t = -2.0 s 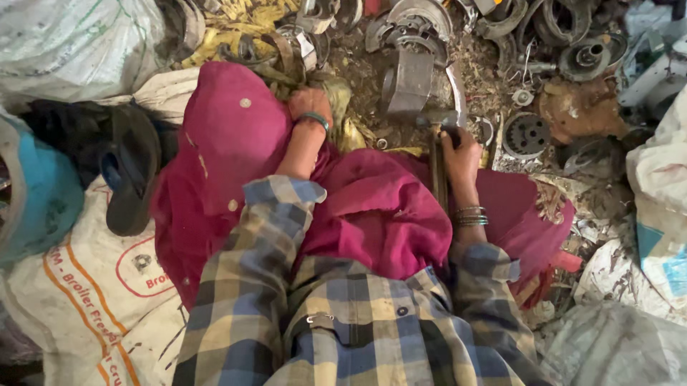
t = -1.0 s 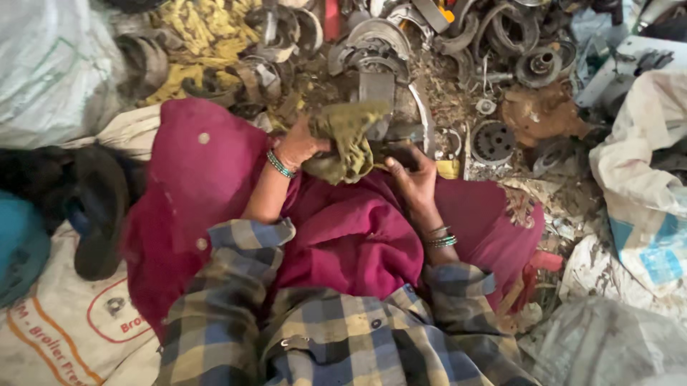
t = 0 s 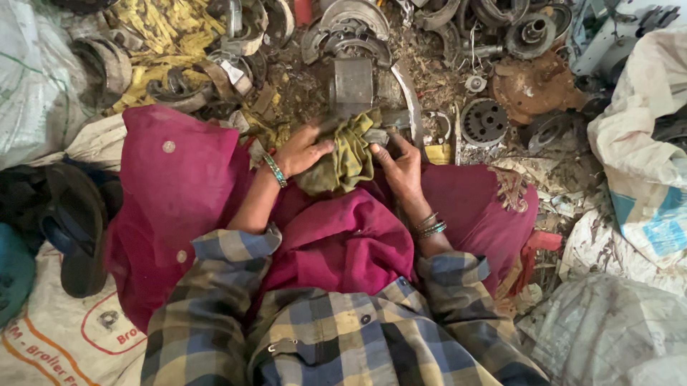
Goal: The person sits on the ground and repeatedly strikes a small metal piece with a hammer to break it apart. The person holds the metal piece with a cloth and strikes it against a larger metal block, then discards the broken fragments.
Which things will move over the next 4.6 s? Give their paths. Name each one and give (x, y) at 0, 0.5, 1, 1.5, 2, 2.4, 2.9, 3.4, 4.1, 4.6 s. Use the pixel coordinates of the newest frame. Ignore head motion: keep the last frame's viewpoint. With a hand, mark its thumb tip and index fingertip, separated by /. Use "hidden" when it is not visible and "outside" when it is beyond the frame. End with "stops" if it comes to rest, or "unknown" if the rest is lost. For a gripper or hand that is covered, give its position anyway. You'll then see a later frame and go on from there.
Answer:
hammer with wooden handle: (399, 166) (399, 166) (399, 166) (402, 157) (399, 161) (400, 144) (366, 107) (424, 80) (466, 57) (357, 109)
olive-green cloth: (343, 153) (323, 149) (321, 109) (322, 114) (322, 118) (328, 113) (334, 113) (338, 106) (342, 109) (343, 111)
curved metal brake shoe: (376, 137) (341, 116) (341, 79) (340, 90) (343, 89) (345, 86) (349, 89) (354, 85) (356, 86) hidden
left hand: (338, 145)/(342, 130) (326, 151)/(304, 136) (323, 114)/(319, 54) (321, 116)/(313, 79) (326, 116)/(313, 98) (327, 113)/(317, 102) (329, 113)/(322, 103) (329, 106)/(325, 101) (333, 106)/(330, 100) (334, 92)/(331, 95)
right hand: (372, 146)/(377, 131) (376, 146)/(377, 126) (411, 170)/(414, 160) (405, 166)/(421, 152) (397, 167)/(397, 171) (398, 178)/(406, 170) (377, 153)/(402, 125) (426, 139)/(450, 119) (460, 112)/(473, 108) (377, 143)/(397, 135)

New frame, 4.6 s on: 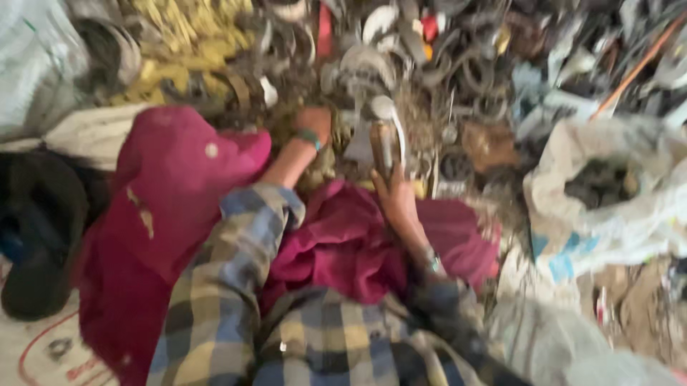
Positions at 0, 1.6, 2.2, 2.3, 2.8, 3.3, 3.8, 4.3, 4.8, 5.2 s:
hammer with wooden handle: (383, 145) (513, 112) (413, 153) (469, 118) (388, 142) (570, 137) (407, 200) (462, 177) stops
olive-green cloth: (331, 139) (326, 130) (328, 150) (323, 130) (325, 133) (324, 138) (317, 147) (339, 185) (342, 173) (380, 174)
curved metal brake shoe: hidden (342, 109) (341, 108) (341, 108) (344, 113) (339, 115) (342, 124) (380, 176) hidden hidden
left hand: (326, 121)/(322, 123) (318, 127)/(315, 122) (318, 128)/(315, 126) (319, 131)/(317, 127) (317, 126)/(316, 125) (313, 129)/(312, 124) (313, 146)/(313, 122) (347, 186)/(354, 166) (341, 179)/(347, 150) (369, 190)/(384, 176)
right hand: (375, 176)/(391, 171) (480, 154)/(480, 151) (405, 164)/(410, 174) (456, 154)/(445, 160) (393, 175)/(392, 178) (555, 161)/(534, 136) (393, 199)/(396, 200) (382, 179)/(392, 164) (599, 216)/(603, 212) (408, 201)/(438, 159)

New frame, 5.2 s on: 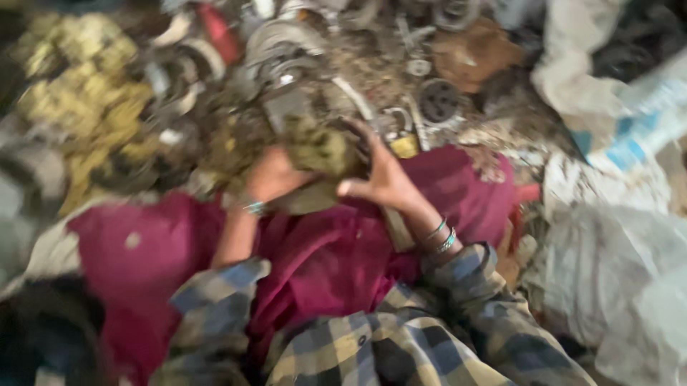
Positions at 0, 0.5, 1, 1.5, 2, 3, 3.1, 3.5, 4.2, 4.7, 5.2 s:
olive-green cloth: (317, 161) (321, 190) (320, 198) (314, 199) (322, 192) (332, 177) (346, 169) (376, 167) (317, 152) (314, 171) (238, 149)
curved metal brake shoe: (172, 139) (172, 139) (167, 135) (151, 125) (215, 96) (340, 149) (354, 144) (394, 113) (312, 128) (332, 151) (245, 126)
left hand: (314, 182)/(322, 161) (304, 164)/(302, 166) (183, 125)/(155, 135) (118, 111)/(139, 117) (161, 124)/(184, 105) (299, 175)/(304, 149) (299, 183)/(302, 137) (337, 223)/(325, 211) (326, 186)/(310, 128) (321, 194)/(312, 145) (250, 162)/(237, 141)
right hand: (347, 181)/(359, 121) (328, 196)/(319, 156) (322, 209)/(310, 171) (320, 213)/(312, 173) (319, 205)/(320, 166) (332, 191)/(353, 150) (340, 190)/(372, 147) (361, 156)/(409, 135) (312, 199)/(327, 159) (337, 168)/(341, 155) (336, 172)/(340, 158)

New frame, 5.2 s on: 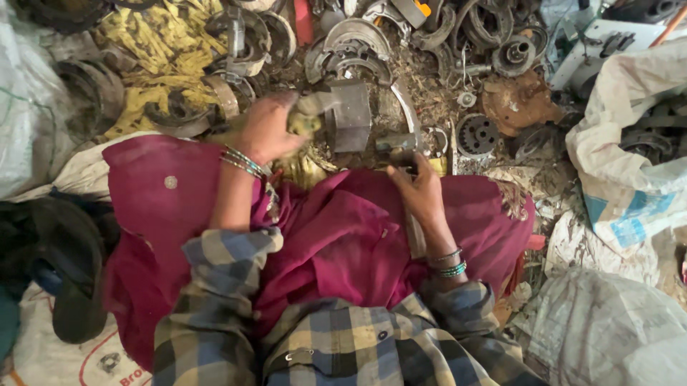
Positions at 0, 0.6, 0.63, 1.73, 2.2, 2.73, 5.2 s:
hammer with wooden handle: (408, 188) (395, 183) (395, 182) (386, 139) (373, 125) (348, 142) (552, 120)
olive-green cloth: (304, 123) (304, 129) (304, 129) (310, 120) (310, 116) (318, 118) (319, 113)
left hand: (311, 138)/(305, 115) (305, 131)/(299, 104) (305, 131)/(299, 104) (307, 130)/(299, 97) (303, 120)/(299, 96) (303, 109)/(301, 96) (310, 116)/(309, 96)
right hand: (388, 170)/(394, 157) (395, 182)/(411, 166) (397, 182)/(413, 167) (404, 170)/(417, 151) (418, 148)/(411, 145) (379, 164)/(387, 159) (439, 125)/(452, 106)

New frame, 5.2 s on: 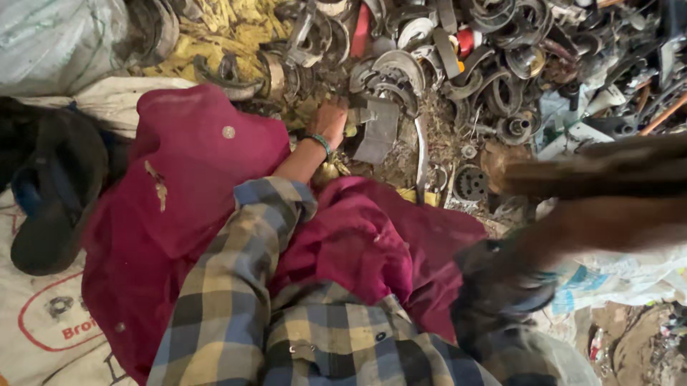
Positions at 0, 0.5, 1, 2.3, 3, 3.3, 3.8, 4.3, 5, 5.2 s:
hammer with wooden handle: (612, 174) (577, 128) (432, 143) (401, 197) stops
olive-green cloth: (343, 127) (340, 127) (340, 135) (328, 100) (334, 92) (337, 92) (335, 92) (337, 93) (336, 103) (346, 134)
curved metal brake shoe: (360, 115) (355, 113) (354, 124) (333, 83) (336, 75) (339, 75) (338, 74) (339, 75) (350, 86) (379, 108)
small metal fragment: hidden hidden hidden (366, 109) (369, 105) (404, 61) hidden hidden hidden hidden
left hand: (335, 126)/(341, 109) (330, 123)/(335, 102) (330, 119)/(335, 105) (323, 97)/(319, 94) (330, 96)/(324, 88) (331, 98)/(323, 77) (335, 96)/(322, 76) (331, 95)/(326, 80) (334, 101)/(330, 92) (347, 134)/(348, 110)
right hand: (485, 162)/(497, 151) (529, 157)/(535, 142) (425, 163)/(428, 168) (388, 142)/(392, 126) (366, 122)/(361, 111) (415, 70)/(403, 62) (411, 104)/(390, 102) (344, 179)/(339, 172) (403, 79)/(399, 73) (388, 116)/(391, 107)

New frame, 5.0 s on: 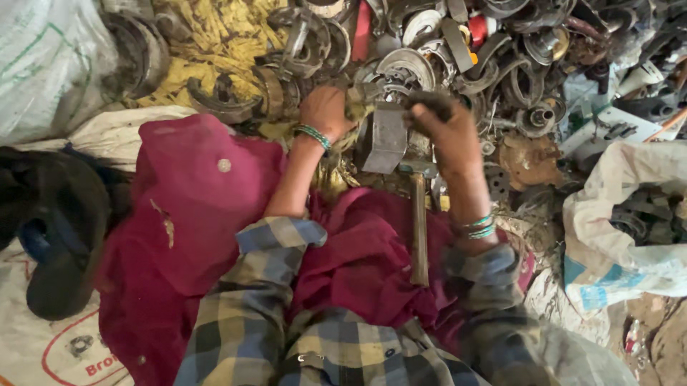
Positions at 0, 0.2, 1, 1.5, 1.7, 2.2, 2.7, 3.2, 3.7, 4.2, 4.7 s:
olive-green cloth: (349, 116) (360, 149) (383, 152) (414, 175) (411, 195) (379, 207) (377, 209) (376, 212) (375, 214) (392, 209) (448, 198)
curved metal brake shoe: (363, 96) (394, 122) hidden hidden hidden hidden hidden hidden hidden hidden hidden
brown-lined metal brake shoe: (272, 91) (272, 91) (272, 91) (272, 91) (272, 91) (272, 91) (274, 88) (319, 64) (371, 112) (398, 124) (439, 158)
left hand: (347, 114)/(342, 105) (362, 149)/(361, 123) (393, 156)/(384, 113) (423, 191)/(422, 184) (412, 213)/(406, 198) (252, 26)/(234, 23) (284, 78)/(254, 67) (310, 83)/(307, 71) (349, 124)/(360, 111) (398, 144)/(402, 119) (444, 186)/(442, 161)
right hand: (417, 100)/(413, 90) (403, 137)/(407, 124) (684, 227)/outside (395, 205)/(434, 160) (401, 207)/(421, 177) (384, 224)/(394, 192) (384, 224)/(394, 192) (383, 226)/(392, 193) (380, 227)/(391, 192) (395, 224)/(408, 189) (414, 208)/(451, 192)

